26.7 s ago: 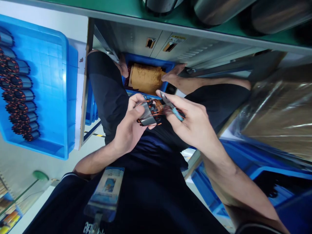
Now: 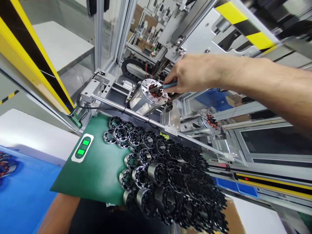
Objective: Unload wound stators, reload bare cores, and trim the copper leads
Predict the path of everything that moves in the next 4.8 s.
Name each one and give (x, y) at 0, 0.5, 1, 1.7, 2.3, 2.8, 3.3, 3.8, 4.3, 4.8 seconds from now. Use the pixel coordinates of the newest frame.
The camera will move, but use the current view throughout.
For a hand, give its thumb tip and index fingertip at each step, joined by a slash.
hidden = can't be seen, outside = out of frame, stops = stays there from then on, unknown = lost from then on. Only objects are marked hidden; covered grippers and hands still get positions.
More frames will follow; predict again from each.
blue-handled wire cutters: hidden (292, 232) (211, 211) (215, 208) (215, 208) (215, 208) (215, 208) (215, 208) (215, 208) hidden
copper-wound stator: (156, 91) (156, 91) (156, 91) (153, 88) (216, 33) (69, 213) (84, 177) (96, 187) stops
copper-wound stator: (211, 120) (211, 120) (211, 120) (206, 115) (212, 117) (184, 139) (106, 165) (110, 164) (114, 163) (114, 163)

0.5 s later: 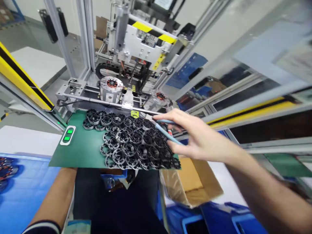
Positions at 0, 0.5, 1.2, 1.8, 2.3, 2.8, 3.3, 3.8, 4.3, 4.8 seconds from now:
blue-handled wire cutters: (165, 128) (158, 148) (160, 146) (160, 146) (160, 146) (160, 146) (160, 146) (160, 146) hidden hidden
copper-wound stator: (112, 83) (112, 83) (113, 84) (114, 50) (66, 172) (75, 153) (80, 149) stops
copper-wound stator: (160, 97) (160, 97) (158, 95) (160, 95) (129, 108) (88, 140) (91, 140) (94, 139) stops
right hand: (167, 142)/(151, 121) (167, 152)/(158, 137) (156, 108)/(159, 105) (159, 109)/(161, 106) (132, 118)/(134, 119) (93, 150)/(91, 141) (151, 169)/(145, 161) (145, 161)/(142, 157) (147, 160)/(144, 152) (107, 126)/(106, 120)

